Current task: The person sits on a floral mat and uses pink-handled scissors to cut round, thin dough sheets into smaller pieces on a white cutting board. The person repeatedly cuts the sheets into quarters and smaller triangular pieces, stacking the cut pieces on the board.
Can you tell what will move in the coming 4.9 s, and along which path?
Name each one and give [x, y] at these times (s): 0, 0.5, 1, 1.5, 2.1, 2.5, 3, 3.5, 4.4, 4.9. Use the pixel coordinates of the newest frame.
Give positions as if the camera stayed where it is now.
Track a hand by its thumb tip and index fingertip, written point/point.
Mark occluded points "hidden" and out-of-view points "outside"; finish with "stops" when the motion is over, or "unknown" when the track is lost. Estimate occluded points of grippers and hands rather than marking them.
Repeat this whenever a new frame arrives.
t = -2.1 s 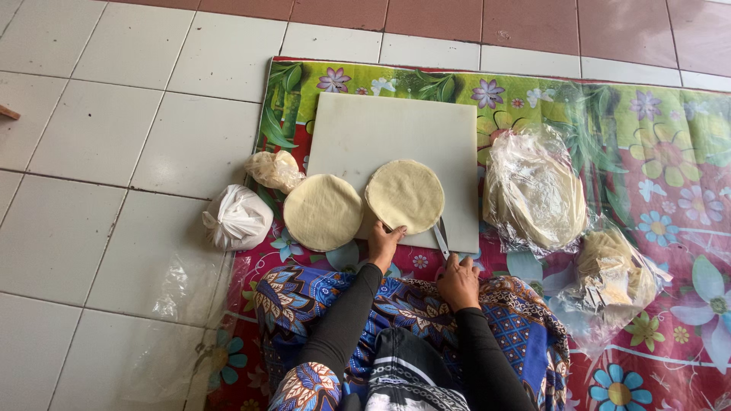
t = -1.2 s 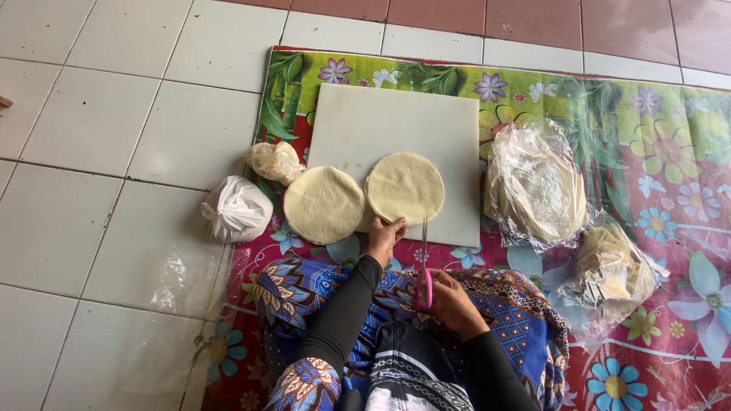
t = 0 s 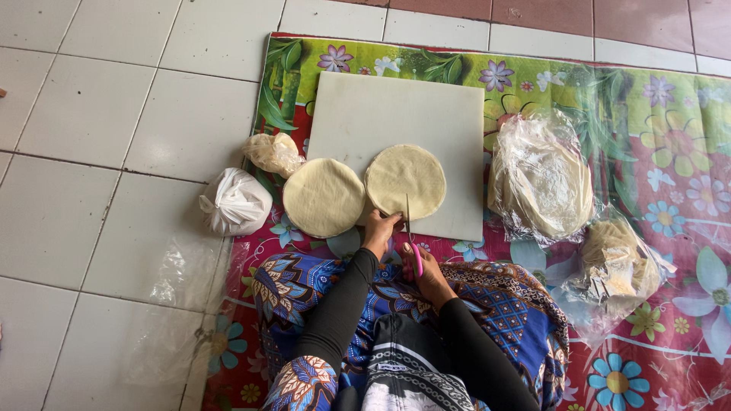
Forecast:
pink-handled scissors: [411, 241] [410, 238] [408, 239] [407, 230] [410, 223] [409, 219] [408, 213] [408, 207] [406, 199] [408, 196]
right hand: [405, 244]/[401, 252] [403, 243]/[401, 252] [399, 243]/[401, 252] [397, 232]/[396, 244] [399, 225]/[400, 236] [402, 222]/[398, 234] [396, 215]/[397, 226] [398, 209]/[398, 220] [397, 199]/[399, 212] [403, 194]/[405, 211]

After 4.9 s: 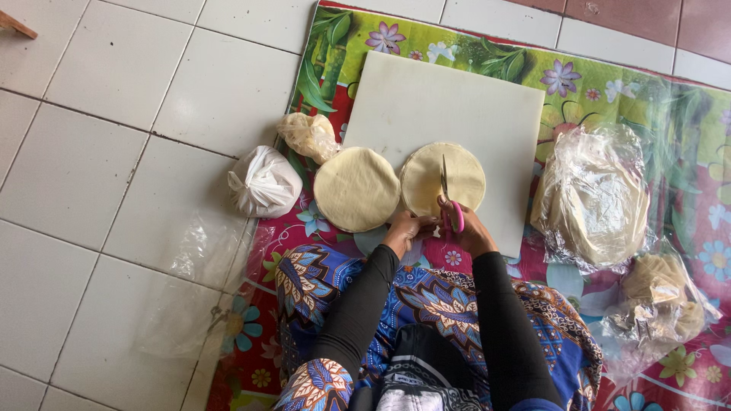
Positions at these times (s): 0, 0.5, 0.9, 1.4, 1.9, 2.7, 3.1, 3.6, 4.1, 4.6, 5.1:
pink-handled scissors: [448, 199] [448, 194] [449, 199] [450, 195] [443, 198] [443, 195] [445, 193] [446, 189] [506, 200] [509, 213] [513, 220]
stack of thin dough sheets: [443, 180] [445, 180] [441, 191] [440, 188] [436, 179] [437, 182] [439, 181] [441, 182] [461, 180] stops
half-round stack of dough sheets: hidden hidden hidden hidden hidden hidden hidden hidden [453, 161] [431, 198] [388, 205]
left hand: [433, 216]/[430, 217] [438, 230]/[422, 235] [425, 168]/[419, 143] [431, 167]/[419, 153] [429, 158]/[426, 154] [430, 163]/[430, 159] [436, 157]/[435, 156] [434, 166]/[436, 164] [437, 143]/[430, 141] [387, 160]/[381, 158] [352, 170]/[331, 155]
right hand: [443, 196]/[442, 213] [439, 193]/[442, 210] [442, 198]/[442, 213] [443, 195]/[447, 211] [435, 205]/[435, 208] [434, 203]/[435, 208] [436, 200]/[437, 203] [435, 197]/[439, 201] [488, 203]/[498, 205] [491, 216]/[503, 217] [493, 225]/[507, 224]

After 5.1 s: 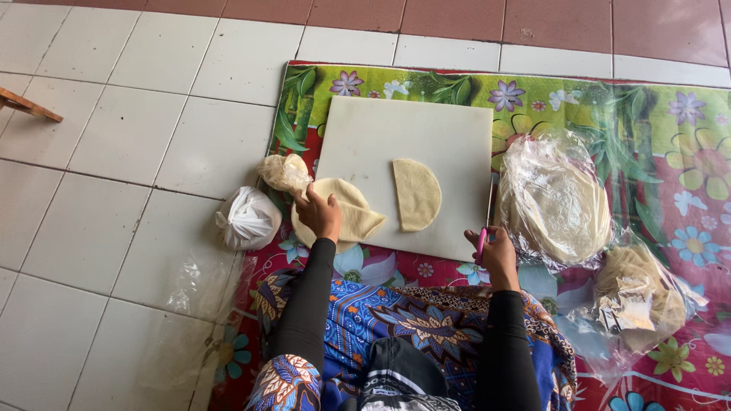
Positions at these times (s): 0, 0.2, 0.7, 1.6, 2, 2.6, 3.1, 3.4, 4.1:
pink-handled scissors: [485, 226] [486, 222] [481, 220] [480, 220] [454, 249] [440, 246] stops
stack of thin dough sheets: [417, 194] [417, 194] [416, 199] [445, 168] [426, 201] [427, 206] stops
left hand: [334, 195]/[314, 184] [370, 182]/[357, 162] [404, 186]/[402, 162] [430, 172]/[427, 164] [410, 213]/[404, 216] [410, 217]/[401, 213] [407, 212]/[399, 212] [414, 240]/[411, 242] [417, 202]/[410, 191]
right hand: [465, 232]/[483, 231] [467, 228]/[485, 227] [460, 228]/[482, 225] [460, 229]/[481, 226] [448, 250]/[441, 253] [431, 246]/[426, 256] [427, 246]/[426, 255] stops

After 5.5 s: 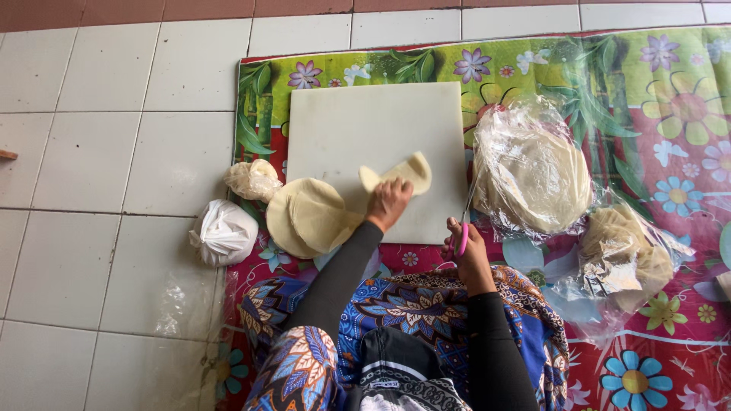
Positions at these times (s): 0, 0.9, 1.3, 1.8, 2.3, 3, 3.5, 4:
pink-handled scissors: [466, 218] [394, 266] [393, 260] [390, 260] [390, 252] [389, 247] [389, 247] [390, 239]
stack of thin dough sheets: [400, 177] [398, 196] stops
left hand: [403, 188]/[404, 181] [373, 202]/[352, 187] [372, 196]/[352, 187] [378, 212]/[360, 210] [380, 215]/[378, 215] stops
right hand: [451, 219]/[449, 227] [386, 269]/[387, 279] [383, 263]/[389, 275] [381, 262]/[383, 272] [382, 256]/[383, 265] [379, 248]/[379, 259] [378, 250]/[379, 258] [378, 241]/[382, 253]

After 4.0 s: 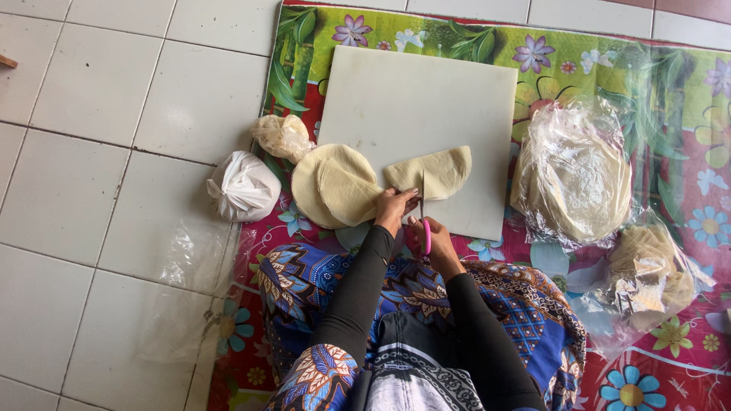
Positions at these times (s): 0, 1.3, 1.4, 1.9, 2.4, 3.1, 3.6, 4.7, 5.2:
pink-handled scissors: [424, 217] [427, 201] [426, 201] [426, 194] [424, 192] [433, 196] [547, 207] [534, 201] [453, 221]
stack of thin dough sheets: [431, 174] [429, 170] [429, 168] [428, 168] [427, 167] [442, 167] [442, 167] [434, 165] [414, 166]
triangular stack of dough pieces: hidden hidden hidden hidden hidden [403, 179] [501, 189] [476, 205] [476, 205]
left hand: [414, 190]/[413, 190] [414, 190]/[413, 190] [415, 189]/[412, 190] [414, 189]/[412, 191] [414, 188]/[411, 191] [413, 191]/[412, 192] [499, 204]/[495, 201] [413, 180]/[404, 173] [399, 164]/[390, 164]
right hand: [412, 217]/[411, 229] [416, 202]/[418, 218] [416, 202]/[420, 219] [417, 194]/[417, 211] [417, 193]/[417, 209] [425, 201]/[426, 215] [539, 207]/[528, 213] [518, 202]/[512, 208] [441, 227]/[446, 238]

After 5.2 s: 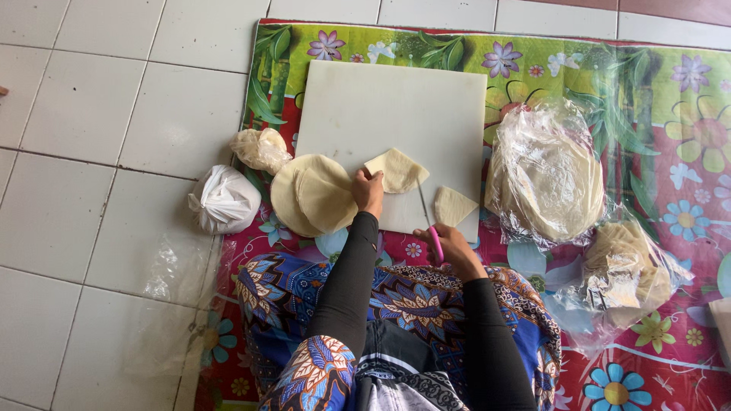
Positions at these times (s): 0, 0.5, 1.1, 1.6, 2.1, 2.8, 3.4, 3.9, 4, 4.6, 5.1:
pink-handled scissors: [429, 224] [413, 223] [401, 223] [398, 219] [399, 222] [401, 215] [400, 208] stops
left hand: [381, 170]/[373, 171] [393, 183]/[387, 187] [394, 187]/[393, 189] [393, 191]/[392, 191] [394, 191]/[393, 192] [394, 192]/[392, 193] [396, 192]/[393, 195] [396, 196]/[393, 199] [396, 196]/[391, 203] [393, 167]/[390, 168] [391, 171]/[394, 172]
right hand: [417, 229]/[424, 241] [403, 226]/[406, 240] [388, 227]/[399, 242] [386, 220]/[390, 236] [386, 224]/[392, 239] [388, 220]/[396, 233] [388, 213]/[395, 226] [392, 205]/[395, 220] [392, 206]/[395, 220] [390, 210]/[398, 223] [386, 216]/[405, 221]

